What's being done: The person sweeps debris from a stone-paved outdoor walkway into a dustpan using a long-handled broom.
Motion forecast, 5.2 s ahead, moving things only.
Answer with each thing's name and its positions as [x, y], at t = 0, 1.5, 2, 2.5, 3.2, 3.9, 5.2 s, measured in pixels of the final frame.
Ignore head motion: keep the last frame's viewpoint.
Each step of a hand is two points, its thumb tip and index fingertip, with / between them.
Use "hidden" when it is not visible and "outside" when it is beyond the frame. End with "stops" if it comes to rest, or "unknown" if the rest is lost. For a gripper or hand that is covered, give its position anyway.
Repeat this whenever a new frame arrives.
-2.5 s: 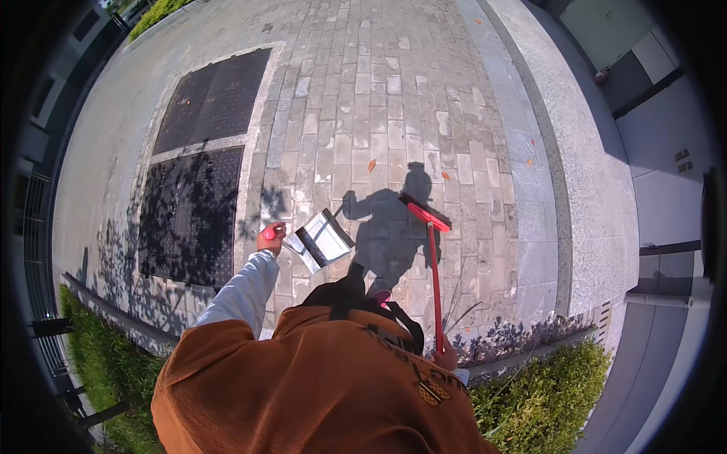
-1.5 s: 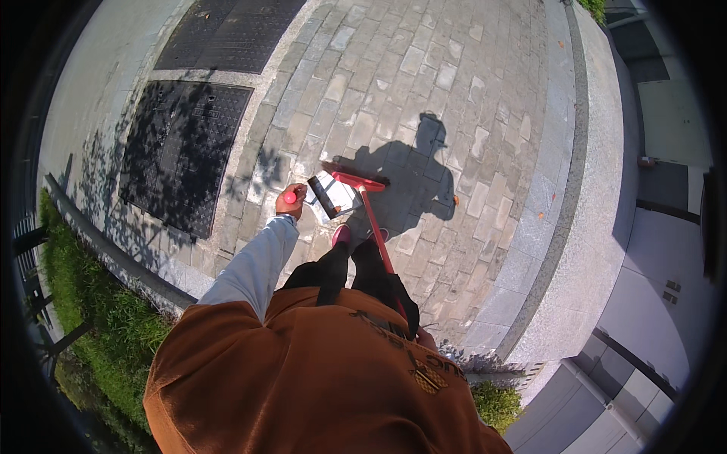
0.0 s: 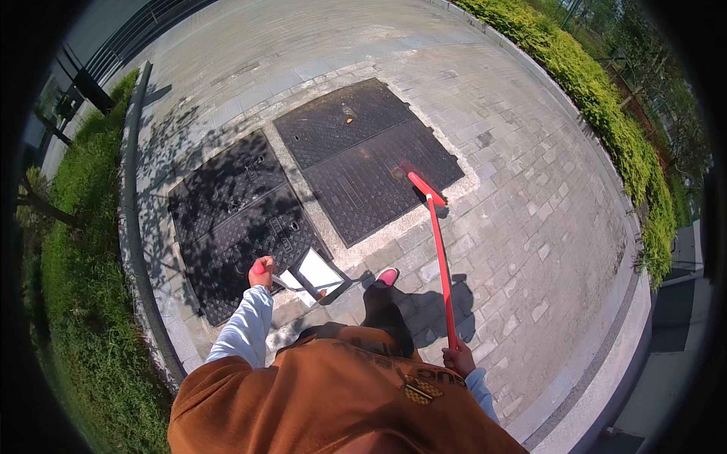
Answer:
red long-handled broom: [441, 255] [393, 142] [396, 148] [452, 151] [419, 162] [416, 153] [567, 249]
metal dustpan with red-tipped handle: [312, 278] [343, 126] [351, 132] [373, 138] [362, 154] [354, 158] [520, 167]
orange dry leaf: [323, 293] [352, 123] [363, 128] [393, 135] [380, 149] [372, 153] [534, 173]
orange dry leaf: [349, 120] [350, 95] [363, 102] [368, 107] [377, 115] [343, 163] [526, 156]
left hand: [271, 259]/[271, 259] [327, 119]/[324, 123] [336, 118]/[333, 122] [345, 116]/[341, 118] [332, 130]/[328, 137] [321, 132]/[318, 135] [514, 134]/[511, 134]
right hand: [443, 354]/[448, 332] [447, 177]/[443, 173] [439, 189]/[432, 177] [481, 210]/[481, 195] [479, 211]/[468, 199] [480, 196]/[472, 187] [549, 265]/[551, 272]

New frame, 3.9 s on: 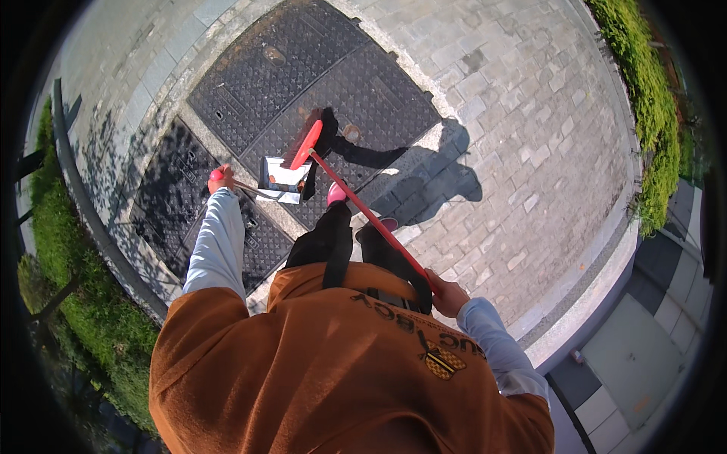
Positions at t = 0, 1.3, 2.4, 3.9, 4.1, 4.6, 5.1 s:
red long-handled broom: [358, 203] [542, 274] [612, 220] [636, 145] [638, 141] [638, 136] [649, 115]
metal dustpan with red-tipped handle: [283, 180] [517, 160] [585, 158] [624, 109] [622, 105] [624, 104] [629, 89]
orange dry leaf: [301, 184] [511, 175] [583, 169] [625, 115] [623, 112] [625, 111] [630, 96]
orange dry leaf: [273, 179] [530, 156] [590, 153] [628, 104] [624, 99] [623, 98] [627, 84]
small green leaf: hidden hidden [633, 135] [640, 108] hidden hidden hidden
left hand: [229, 165]/[228, 167] [520, 120]/[515, 115] [591, 128]/[586, 125] [625, 97]/[622, 96] [621, 91]/[620, 90] [623, 88]/[621, 87] [628, 77]/[626, 76]
right hand: [434, 296]/[429, 270] [509, 310]/[514, 304] [601, 256]/[600, 250] [647, 183]/[642, 176] [650, 182]/[647, 174] [651, 176]/[648, 168] [650, 118]/[648, 114]

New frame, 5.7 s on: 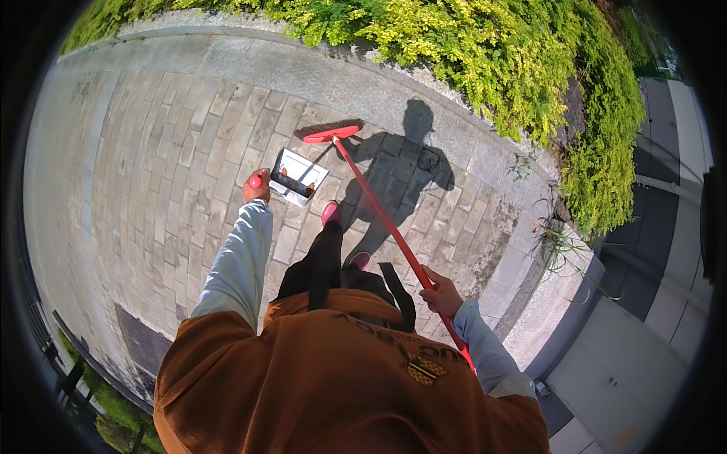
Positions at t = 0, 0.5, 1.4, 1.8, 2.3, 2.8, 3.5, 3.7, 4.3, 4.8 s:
red long-handled broom: [384, 218] [378, 218] [468, 254] [515, 267] [549, 234] [584, 245] [585, 262] [574, 281] [569, 286] [557, 325]
metal dustpan with red-tipped handle: [295, 177] [299, 175] [356, 176] [434, 178] [501, 187] [535, 190] [556, 227] [557, 229] [564, 230] [557, 237]
orange dry leaf: [310, 187] [312, 185] [402, 191] [435, 195] [502, 202] [533, 203] hidden hidden hidden hidden
orange dry leaf: [284, 173] [285, 169] [391, 165] [431, 165] [500, 178] [536, 180] hidden hidden hidden hidden
left hand: [267, 171]/[266, 172] [272, 169]/[271, 171] [337, 147]/[331, 146] [410, 142]/[407, 139] [492, 147]/[486, 145] [530, 170]/[527, 165] [565, 195]/[561, 193] [564, 199]/[560, 197] [572, 205]/[569, 203] [568, 214]/[566, 212]
right hand: [422, 294]/[422, 267] [414, 299]/[413, 273] [448, 331]/[458, 312] [504, 311]/[508, 296] [549, 263]/[547, 248] [584, 269]/[581, 259] [581, 279]/[579, 274] [570, 310]/[569, 303] [563, 322]/[559, 319] [554, 371]/[550, 368]

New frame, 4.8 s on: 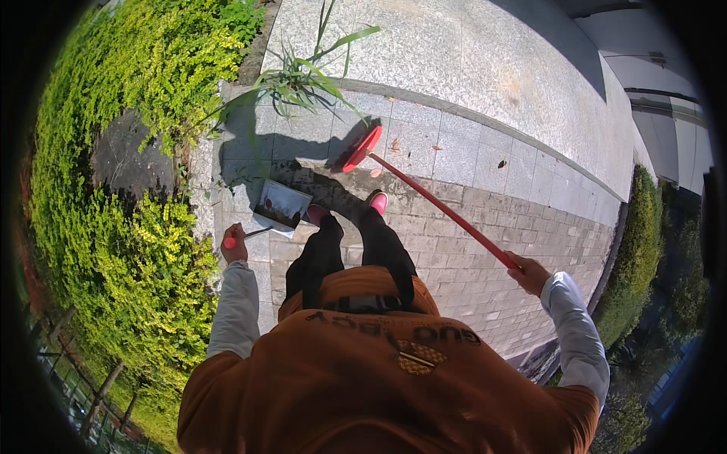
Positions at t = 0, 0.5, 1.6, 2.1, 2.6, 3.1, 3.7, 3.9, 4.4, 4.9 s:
red long-handled broom: [434, 201] [505, 209] [513, 204] [507, 223] [507, 220] [534, 232] [526, 204] [521, 212] [532, 212] [554, 241]
metal dustpan with red-tipped handle: [281, 207] [316, 193] [392, 145] [422, 138] [458, 140] [488, 143] [492, 134] [485, 130] [508, 147] [533, 161]
left hand: [240, 228]/[239, 225] [266, 205]/[263, 200] [343, 126]/[342, 124] [389, 111]/[390, 107] [436, 100]/[434, 97] [476, 100]/[476, 98] [484, 101]/[483, 100] [477, 101]/[478, 101] [511, 121]/[512, 120] [535, 142]/[535, 140]
right hand: [510, 273]/[508, 254] [554, 265]/[551, 251] [523, 281]/[523, 271] [493, 280]/[494, 274] [495, 298]/[498, 287] [516, 271]/[519, 265] [511, 224]/[514, 223] [499, 256]/[501, 253] [513, 242]/[514, 240] [549, 245]/[548, 244]

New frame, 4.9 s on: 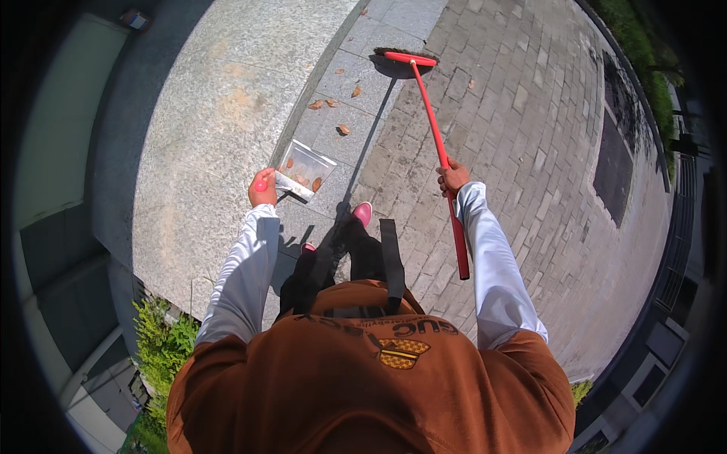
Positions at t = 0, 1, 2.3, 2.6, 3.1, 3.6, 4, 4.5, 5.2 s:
red long-handled broom: [440, 148] [392, 180] [329, 229] [327, 265] [329, 284] [408, 285] [352, 340] [335, 322] [341, 357]
metal dustpan with red-tipped handle: [302, 171] [305, 167] [271, 228] [264, 236] [266, 248] [283, 284] [286, 300] [268, 307] [281, 316]
left hand: [273, 173]/[271, 169] [279, 156]/[278, 155] [248, 224]/[247, 220] [242, 238]/[241, 233] [249, 251]/[248, 246] [257, 289]/[256, 284] [266, 306]/[264, 300] [246, 308]/[244, 304] [263, 314]/[261, 309]
right hand: [438, 173]/[442, 159] [422, 241]/[423, 220] [369, 307]/[371, 284] [380, 355]/[382, 331] [389, 359]/[387, 338] [415, 330]/[421, 309] [404, 397]/[406, 380] [370, 368]/[370, 351] [374, 404]/[373, 387]

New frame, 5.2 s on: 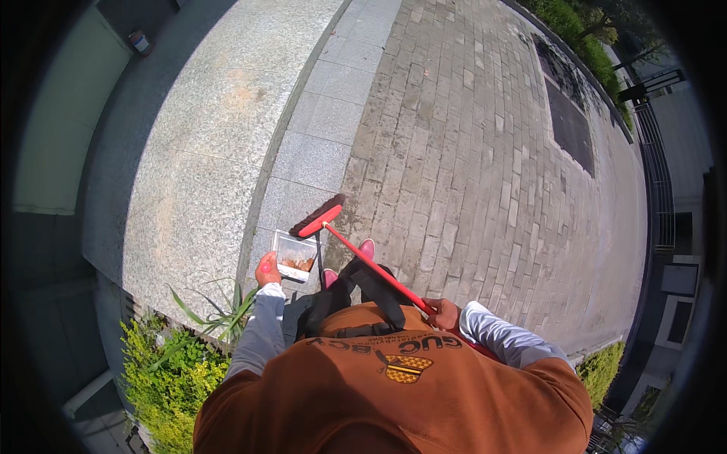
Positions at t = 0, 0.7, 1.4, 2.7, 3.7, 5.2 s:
red long-handled broom: [374, 267] [422, 169] [468, 98] [493, 73] [424, 34] [412, 4]
metal dustpan with red-tipped handle: [294, 257] [311, 193] [345, 100] [384, 45] [362, 47] [358, 18]
left hand: [274, 256]/[272, 252] [261, 186]/[258, 185] [300, 81]/[298, 82] [346, 25]/[344, 27] [332, 39]/[330, 39] [338, 13]/[335, 14]
right hand: [430, 320]/[421, 302] [460, 236]/[456, 222] [473, 124]/[475, 124] [492, 80]/[493, 81] [459, 51]/[453, 51] [454, 14]/[444, 15]

